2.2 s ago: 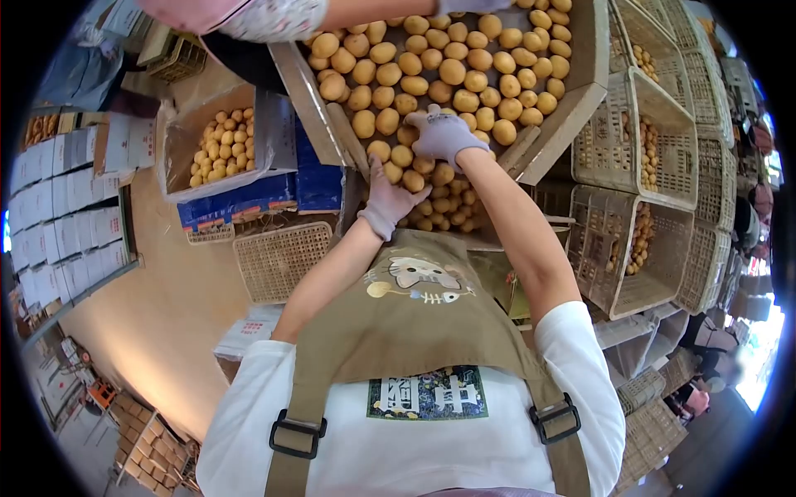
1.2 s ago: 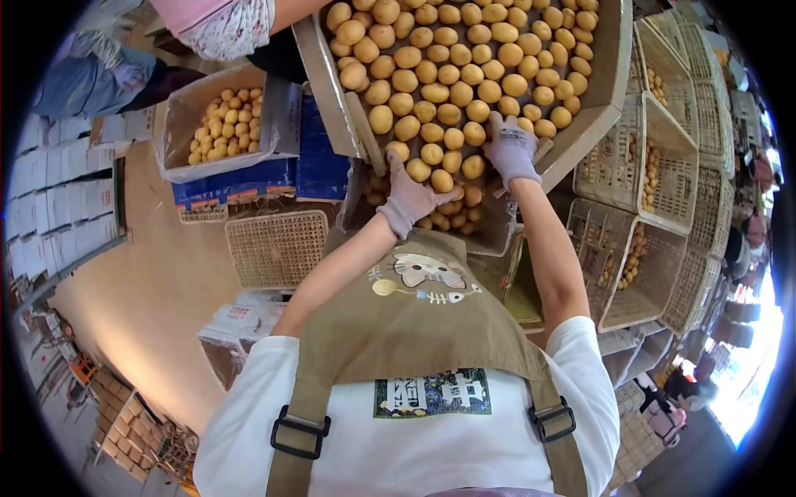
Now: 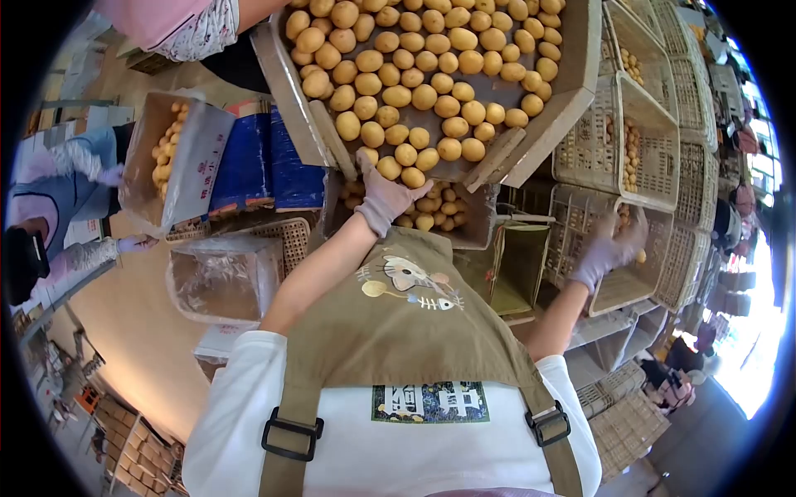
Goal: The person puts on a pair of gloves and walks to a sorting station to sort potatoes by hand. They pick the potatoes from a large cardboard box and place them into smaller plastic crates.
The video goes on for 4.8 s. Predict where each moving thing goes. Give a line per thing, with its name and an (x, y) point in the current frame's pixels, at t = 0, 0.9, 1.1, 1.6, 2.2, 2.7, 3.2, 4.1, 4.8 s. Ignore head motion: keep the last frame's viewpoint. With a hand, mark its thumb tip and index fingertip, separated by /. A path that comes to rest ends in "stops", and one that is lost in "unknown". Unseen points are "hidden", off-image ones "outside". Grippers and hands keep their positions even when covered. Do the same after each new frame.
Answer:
small yellow potato: hidden hidden hidden hidden (398, 99) (596, 104) hidden hidden hidden
small yellow potato: hidden hidden hidden hidden (498, 86) (498, 86) (495, 88) (520, 208) hidden
left hand: (361, 148)/(405, 146) (365, 151)/(393, 145) (372, 150)/(397, 144) (361, 150)/(394, 147) (359, 148)/(399, 144) (383, 166)/(406, 146) (359, 148)/(400, 138) (359, 147)/(399, 133) (380, 149)/(392, 149)
right hand: (620, 215)/(635, 207) (426, 162)/(430, 128) (430, 171)/(430, 139) (398, 87)/(405, 78) (391, 97)/(404, 87) (572, 116)/(585, 101) (490, 94)/(491, 74) (513, 221)/(522, 208) (451, 126)/(457, 101)

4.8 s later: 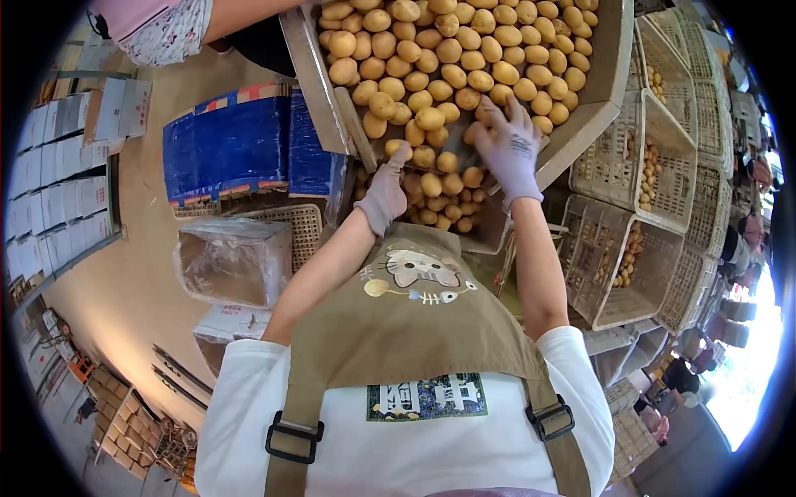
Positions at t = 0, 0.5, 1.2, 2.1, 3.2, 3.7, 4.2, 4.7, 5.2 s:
oval yellow potato: hidden hidden (439, 35) (489, 38) hidden hidden hidden hidden hidden
round yellow potato: hidden hidden hidden hidden hidden (527, 116) (496, 101) (511, 132) hidden
left hand: (402, 143)/(413, 145) (407, 159)/(419, 157) (392, 151)/(426, 144) (384, 136)/(427, 130) (387, 138)/(426, 132) (439, 181)/(438, 156) (379, 139)/(423, 132) (382, 139)/(425, 134) (436, 175)/(429, 148)
right hand: (477, 127)/(484, 103) (450, 147)/(455, 122) (432, 47)/(435, 27) (505, 12)/(478, 6) (466, 69)/(478, 46) (511, 192)/(520, 169) (494, 101)/(507, 81) (530, 127)/(509, 113) (471, 156)/(481, 131)

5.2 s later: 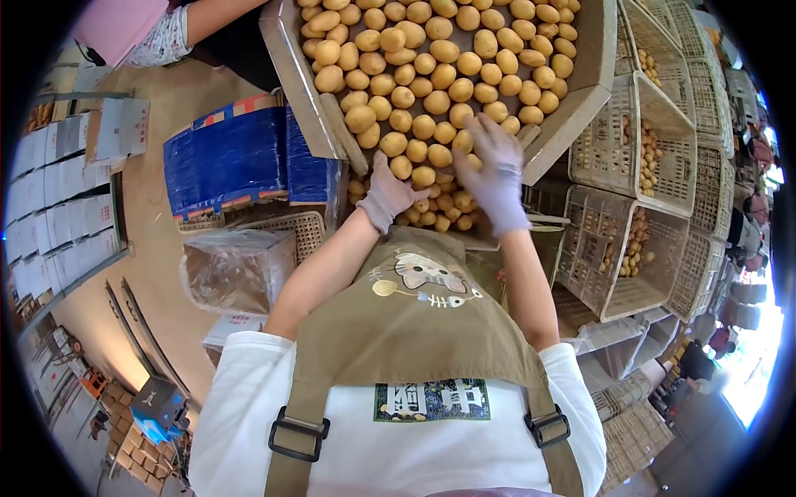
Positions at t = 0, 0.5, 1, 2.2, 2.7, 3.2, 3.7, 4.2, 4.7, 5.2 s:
large yellow potato: (461, 116) (433, 107) (442, 129) (491, 155) hidden hidden hidden hidden hidden hidden
large oval yellow potato: hidden hidden hidden hidden hidden hidden hidden (497, 59) (453, 62) hidden
left hand: (426, 172)/(419, 146) (373, 147)/(407, 142) (376, 144)/(413, 138) (375, 144)/(410, 136) (384, 147)/(411, 144) (375, 146)/(397, 149) (369, 148)/(406, 135) (382, 138)/(407, 128) (370, 137)/(408, 123) (373, 137)/(409, 131)
right hand: (459, 150)/(467, 124) (431, 124)/(429, 110) (445, 134)/(438, 108) (467, 160)/(482, 130) (451, 163)/(458, 128) (464, 138)/(466, 115) (454, 111)/(458, 88) (482, 62)/(487, 51) (461, 60)/(450, 43) (538, 219)/(545, 195)

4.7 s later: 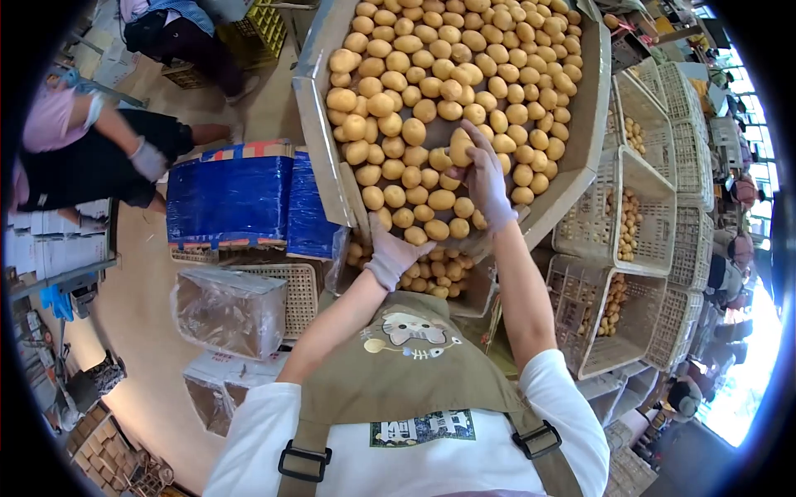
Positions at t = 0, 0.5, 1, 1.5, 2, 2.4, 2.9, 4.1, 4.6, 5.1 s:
oblong yellow potato: hidden (475, 187) (475, 187) (454, 208) (623, 188) hidden hidden hidden hidden hidden
small yellow potato: hidden hidden hidden hidden (495, 122) (490, 120) (640, 150) hidden hidden hidden
right hand: (469, 147)/(461, 128) (523, 290)/(531, 269) (407, 208)/(408, 197) (446, 223)/(450, 198) (604, 190)/(611, 173) (479, 127)/(494, 111) (616, 164)/(621, 144) (519, 187)/(530, 172) (529, 302)/(538, 283) (444, 227)/(439, 201)

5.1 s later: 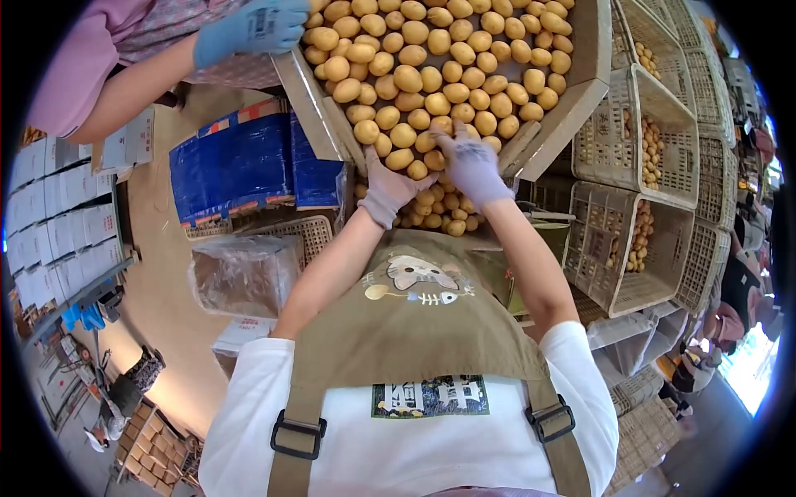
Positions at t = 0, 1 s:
left hand: (371, 136)/(411, 129) (402, 157)/(405, 147)
right hand: (449, 153)/(439, 126) (458, 172)/(462, 154)

